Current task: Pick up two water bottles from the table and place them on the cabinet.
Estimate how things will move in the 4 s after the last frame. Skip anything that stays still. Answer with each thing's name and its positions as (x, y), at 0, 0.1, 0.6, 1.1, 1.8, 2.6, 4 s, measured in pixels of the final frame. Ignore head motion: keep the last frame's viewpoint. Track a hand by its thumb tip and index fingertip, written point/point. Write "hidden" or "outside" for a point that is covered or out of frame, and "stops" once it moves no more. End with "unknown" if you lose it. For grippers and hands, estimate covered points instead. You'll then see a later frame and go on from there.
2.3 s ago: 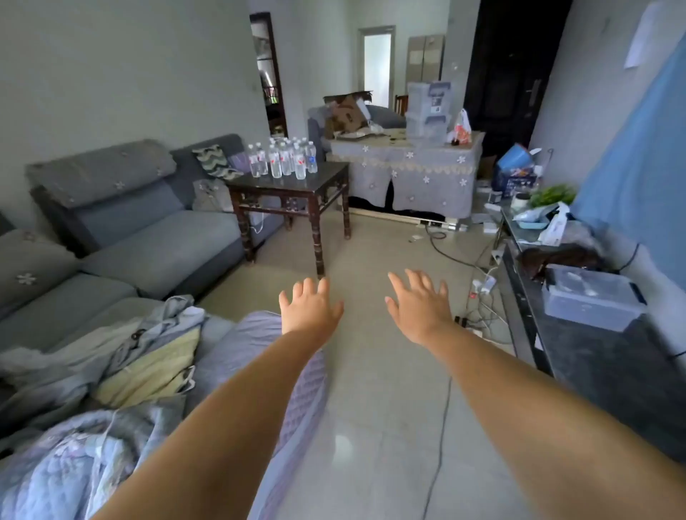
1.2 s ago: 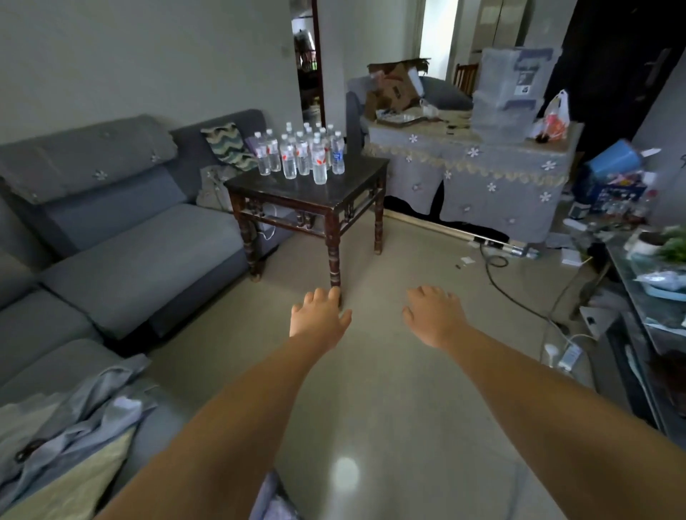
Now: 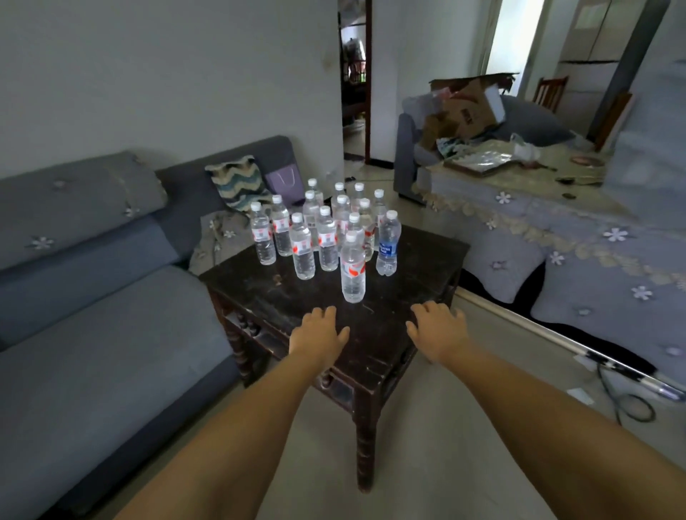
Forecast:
red-label water bottle: (353, 270) (353, 270) (354, 264) (353, 264) (383, 244) outside hidden
blue-label water bottle: (388, 246) (388, 246) (388, 246) (391, 240) (433, 239) outside hidden
left hand: (346, 325)/(331, 307) (351, 296)/(336, 282) (366, 275)/(338, 262) (367, 270)/(344, 265) (396, 246)/(380, 238) outside unknown
right hand: (408, 318)/(412, 307) (405, 294)/(411, 286) (394, 261)/(408, 250) (380, 245)/(394, 241) (421, 235)/(438, 235) outside unknown

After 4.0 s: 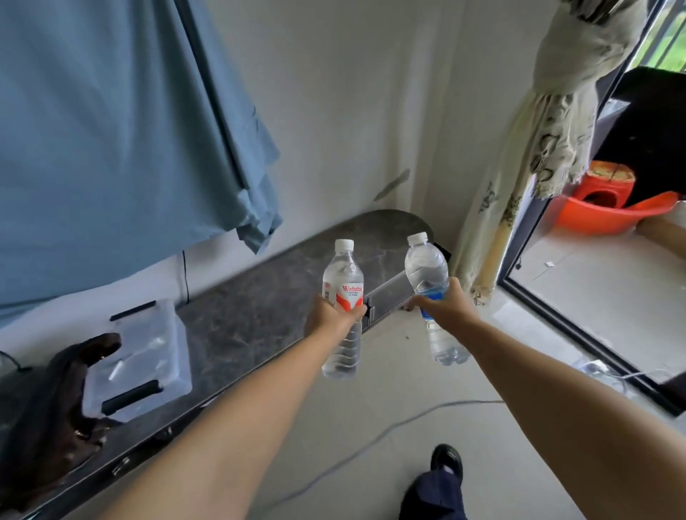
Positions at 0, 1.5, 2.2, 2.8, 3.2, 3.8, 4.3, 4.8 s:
red-label water bottle: (343, 310) (379, 180) (363, 194) (368, 185) (368, 185) (368, 185) hidden hidden
blue-label water bottle: (435, 299) (401, 161) (377, 183) (381, 175) (381, 175) (381, 175) hidden hidden
left hand: (370, 304)/(340, 302) (385, 190)/(375, 193) (370, 206)/(356, 204) (372, 198)/(348, 203) (370, 167)/(359, 173) (370, 208)/(361, 220) (426, 315)/(424, 340) outside
right hand: (408, 299)/(434, 288) (396, 181)/(399, 180) (372, 202)/(375, 196) (384, 199)/(388, 189) (392, 165)/(387, 167) (368, 190)/(358, 196) (389, 286)/(372, 302) (438, 513)/outside

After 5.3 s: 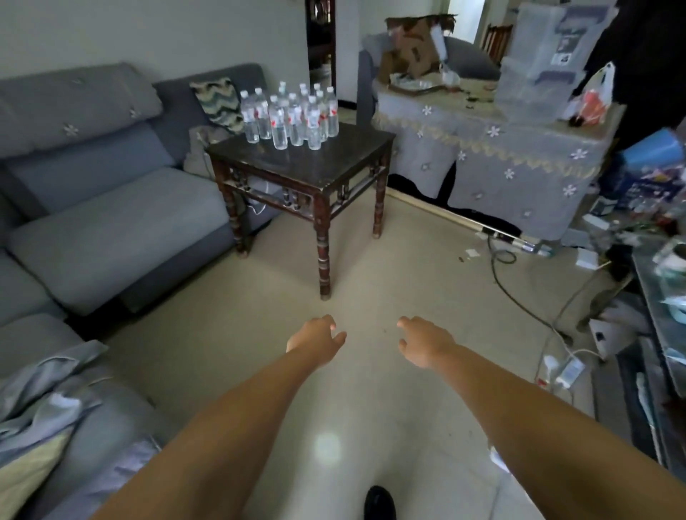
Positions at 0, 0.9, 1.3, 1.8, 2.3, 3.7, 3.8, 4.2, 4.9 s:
red-label water bottle: (279, 125) (279, 125) (279, 125) (279, 125) (278, 123) (369, 159) (379, 167) (403, 207) (446, 360)
red-label water bottle: (313, 125) (313, 125) (313, 125) (313, 125) (316, 126) (396, 185) (402, 197) (400, 251) (399, 445)
left hand: (342, 331)/(332, 329) (286, 166)/(282, 168) (292, 144)/(287, 148) (287, 134)/(281, 137) (286, 130)/(274, 124) (374, 160)/(372, 161) (382, 170)/(382, 170) (402, 211)/(410, 209) (438, 371)/(461, 367)
right hand: (401, 337)/(401, 323) (320, 170)/(322, 171) (321, 142)/(323, 145) (313, 132)/(318, 132) (305, 128)/(321, 126) (387, 177)/(403, 186) (394, 189)/(409, 200) (399, 239)/(409, 258) (414, 420)/(408, 464)

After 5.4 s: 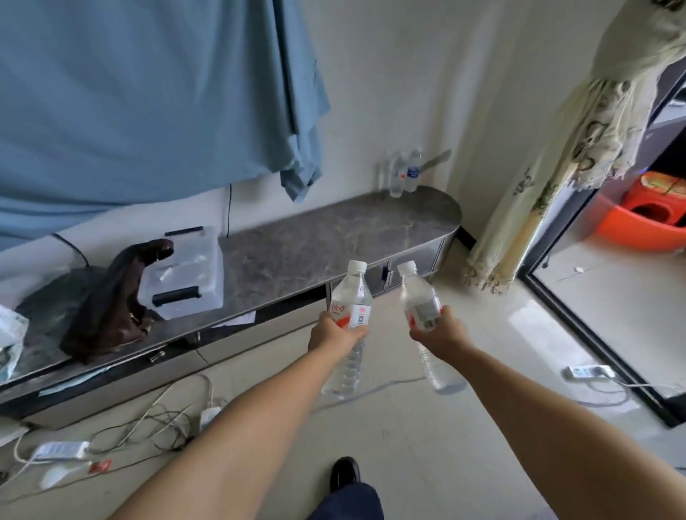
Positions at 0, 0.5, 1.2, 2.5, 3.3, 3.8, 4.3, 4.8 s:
red-label water bottle: (347, 328) (392, 229) (420, 166) (410, 180) (423, 142) (423, 142) hidden hidden
red-label water bottle: (430, 326) (452, 227) (451, 158) (426, 172) (433, 143) (433, 143) hidden hidden
left hand: (368, 326)/(342, 319) (407, 229)/(390, 231) (431, 168)/(417, 171) (418, 183)/(409, 180) (416, 140)/(411, 141) (384, 154)/(371, 156) (376, 230)/(357, 239) (347, 433)/(323, 465)
right hand: (409, 328)/(431, 320) (435, 228)/(454, 228) (444, 162)/(454, 162) (418, 182)/(423, 172) (432, 145)/(434, 143) (403, 146)/(401, 151) (371, 204)/(364, 212) (319, 359)/(311, 364)

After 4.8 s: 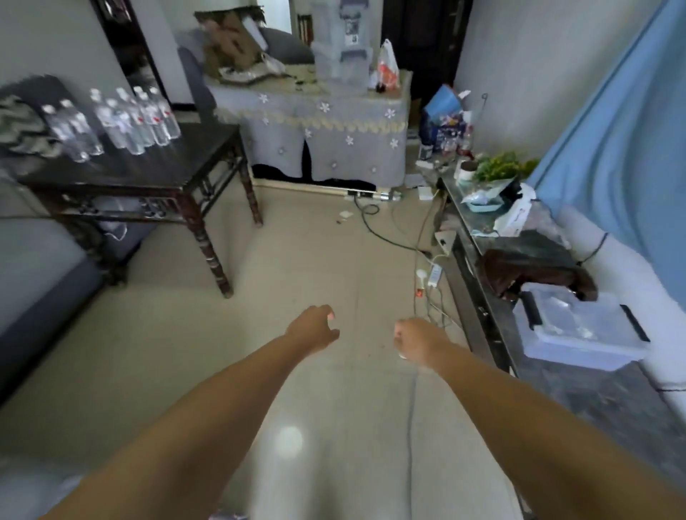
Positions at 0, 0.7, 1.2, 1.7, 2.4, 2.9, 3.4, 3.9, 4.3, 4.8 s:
red-label water bottle: (66, 135) (66, 135) (66, 135) (66, 135) (66, 135) (65, 134) (61, 138) (60, 137) (91, 147) (142, 152)
red-label water bottle: (84, 129) (84, 129) (84, 129) (84, 129) (84, 129) (80, 127) (81, 130) (94, 134) (131, 139) (179, 158)
left hand: (336, 330)/(329, 315) (227, 229)/(218, 229) (154, 210)/(147, 213) (102, 166)/(96, 167) (79, 139)/(70, 141) (81, 141)/(61, 139) (73, 137)/(61, 141) (69, 134)/(58, 139) (101, 144)/(89, 150) (151, 153)/(146, 150)
right hand: (397, 338)/(399, 338) (268, 211)/(270, 215) (186, 194)/(193, 199) (129, 158)/(136, 164) (92, 133)/(95, 132) (75, 131)/(89, 121) (72, 132)/(81, 126) (78, 131)/(93, 132) (116, 138)/(132, 133) (164, 150)/(189, 153)

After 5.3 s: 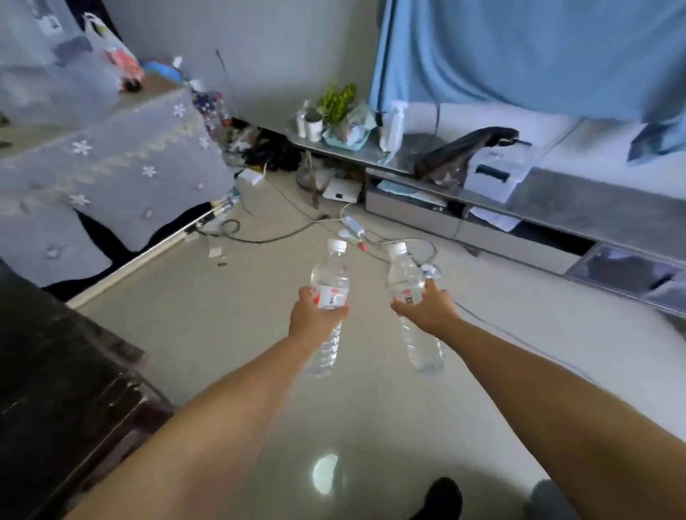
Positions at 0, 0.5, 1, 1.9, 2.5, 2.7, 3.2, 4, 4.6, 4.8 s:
red-label water bottle: (327, 307) (545, 283) (663, 232) outside outside outside outside outside stops
red-label water bottle: (414, 308) (641, 309) outside outside outside outside outside outside stops
left hand: (350, 308)/(322, 297) (571, 286)/(534, 271) outside/(657, 224) outside outside outside outside outside outside outside
right hand: (393, 303)/(420, 288) (619, 291)/(644, 291) outside outside outside outside outside outside outside outside

